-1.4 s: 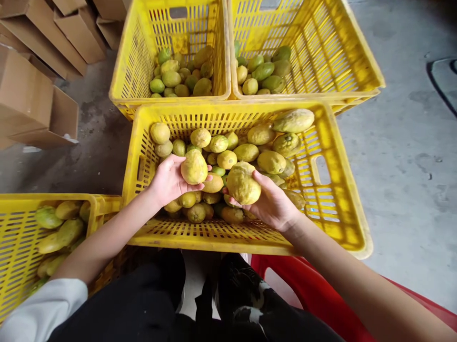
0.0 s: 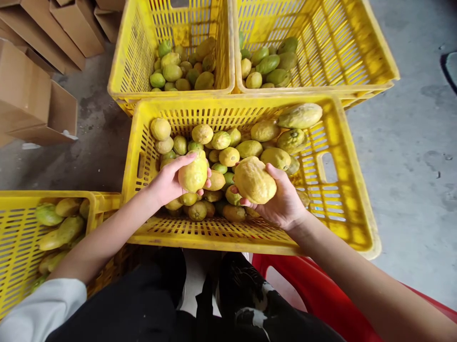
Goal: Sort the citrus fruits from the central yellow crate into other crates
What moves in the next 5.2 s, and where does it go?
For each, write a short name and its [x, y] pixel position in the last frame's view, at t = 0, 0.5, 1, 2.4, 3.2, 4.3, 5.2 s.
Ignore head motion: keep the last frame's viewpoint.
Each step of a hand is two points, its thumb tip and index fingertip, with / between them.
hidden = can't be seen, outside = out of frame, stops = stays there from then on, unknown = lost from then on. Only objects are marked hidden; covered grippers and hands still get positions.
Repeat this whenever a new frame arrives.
small smooth yellow citrus fruit: [193, 173] [194, 161] [193, 164] [186, 161] [190, 158] [190, 162] [184, 167]
large ridged yellow citrus fruit: [255, 181] [249, 169] [248, 176] [249, 177] [252, 180] [260, 180] [254, 179]
left hand: [200, 152]/[205, 163] [186, 144]/[200, 149] [184, 148]/[205, 152] [180, 139]/[200, 142] [181, 142]/[201, 142] [187, 144]/[200, 150] [185, 153]/[192, 153]
right hand: [257, 163]/[241, 166] [264, 163]/[248, 154] [269, 169]/[247, 157] [265, 163]/[246, 163] [264, 164]/[243, 164] [268, 159]/[244, 164] [260, 164]/[242, 163]

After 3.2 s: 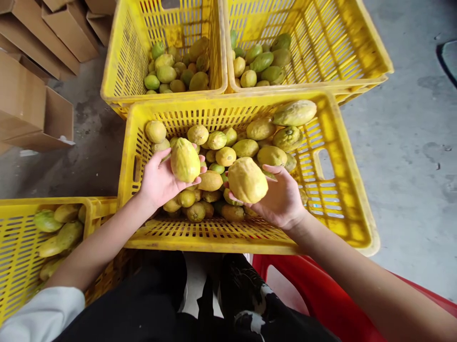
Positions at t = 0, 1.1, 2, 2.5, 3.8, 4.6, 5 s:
small smooth yellow citrus fruit: [185, 161] [185, 165] [179, 170] [178, 173] [179, 176] [180, 174] [179, 171]
large ridged yellow citrus fruit: [247, 181] [255, 180] [249, 179] [255, 171] [248, 178] [235, 179] [246, 182]
left hand: [175, 145]/[195, 144] [181, 146]/[194, 152] [179, 156]/[187, 155] [176, 161]/[186, 163] [178, 162]/[187, 167] [175, 163]/[188, 164] [176, 156]/[186, 160]
right hand: [258, 164]/[238, 164] [262, 159]/[239, 164] [255, 164]/[237, 164] [260, 159]/[248, 160] [253, 165]/[238, 168] [248, 168]/[238, 168] [247, 165]/[231, 172]

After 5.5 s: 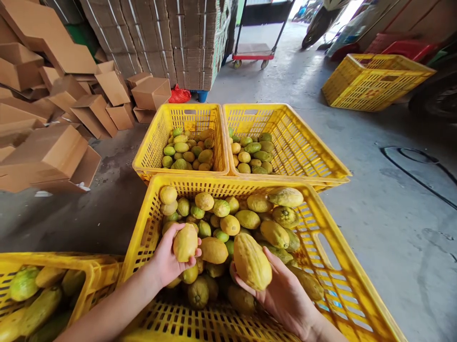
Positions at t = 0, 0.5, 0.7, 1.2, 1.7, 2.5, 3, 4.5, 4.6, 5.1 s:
small smooth yellow citrus fruit: [185, 243] [185, 239] [184, 238] [183, 234] [184, 238] [185, 235] [185, 238] [186, 238] [184, 236] [189, 237]
large ridged yellow citrus fruit: [252, 261] [250, 264] [247, 265] [252, 265] [260, 265] [254, 262] [257, 267] [259, 264] [259, 262] [263, 270]
left hand: [186, 225]/[196, 230] [184, 224]/[193, 228] [181, 226]/[190, 225] [183, 220]/[191, 220] [185, 222]/[193, 223] [184, 220]/[195, 219] [184, 221]/[195, 225] [184, 220]/[192, 216] [181, 219]/[192, 216] [185, 222]/[199, 224]

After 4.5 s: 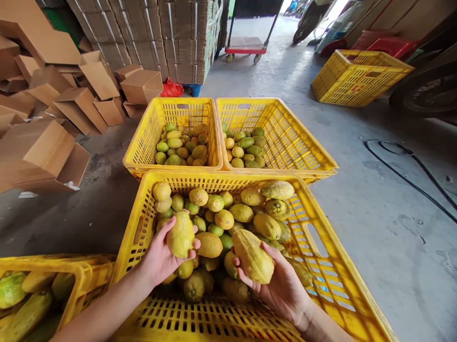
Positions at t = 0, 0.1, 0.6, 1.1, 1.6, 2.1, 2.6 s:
large ridged yellow citrus fruit: [253, 256] [253, 254] [256, 261] [247, 259] [246, 254] [239, 254] [207, 143]
left hand: [178, 217]/[187, 212] [175, 216]/[186, 212] [179, 218]/[193, 220] [178, 217]/[194, 217] [174, 216]/[187, 213] [181, 218]/[193, 225] [179, 218]/[192, 224]
right hand: [258, 242]/[241, 240] [259, 239]/[240, 239] [258, 241]/[240, 239] [255, 243]/[234, 241] [260, 243]/[241, 233] [240, 240]/[231, 231] [227, 155]/[242, 133]

